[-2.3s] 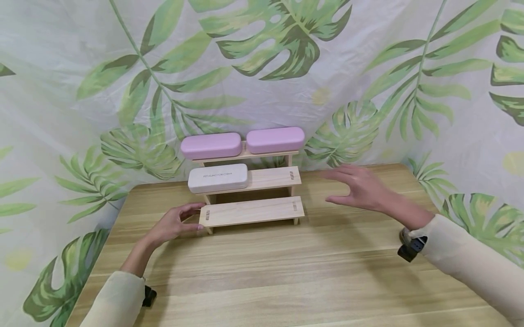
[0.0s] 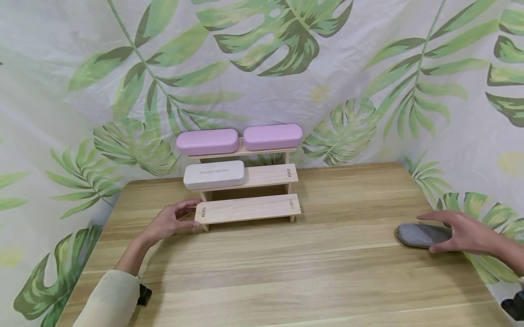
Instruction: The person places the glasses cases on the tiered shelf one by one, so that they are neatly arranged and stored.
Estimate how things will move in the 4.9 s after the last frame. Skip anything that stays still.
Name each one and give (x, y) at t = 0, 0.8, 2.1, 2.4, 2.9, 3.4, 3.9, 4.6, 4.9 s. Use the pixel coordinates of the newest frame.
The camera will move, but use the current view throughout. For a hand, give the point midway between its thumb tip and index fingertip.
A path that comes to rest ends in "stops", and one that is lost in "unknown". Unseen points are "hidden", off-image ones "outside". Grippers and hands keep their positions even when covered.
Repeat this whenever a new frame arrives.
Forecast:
gray oval glasses case: (427, 236) (426, 237) (422, 237) (418, 233) (406, 218) (389, 200) (372, 190) (353, 183) (344, 182)
right hand: (411, 233) (413, 237) (409, 235) (407, 230) (397, 214) (383, 199) (366, 191) (345, 182) (335, 179)

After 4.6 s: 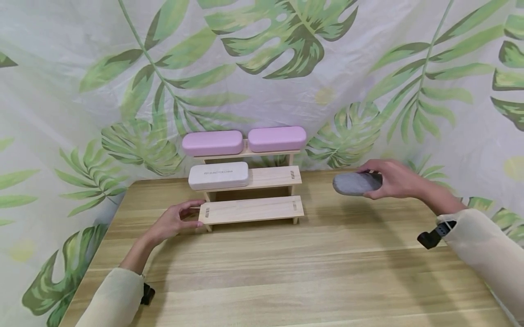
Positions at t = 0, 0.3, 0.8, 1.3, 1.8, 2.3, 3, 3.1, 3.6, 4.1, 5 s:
gray oval glasses case: (359, 183) (349, 181) (335, 176) (321, 172) (308, 168) (297, 169) (288, 171) (287, 171) (282, 173) stops
right hand: (348, 184) (339, 181) (324, 177) (312, 173) (299, 168) (289, 169) (279, 171) (278, 171) (273, 173) stops

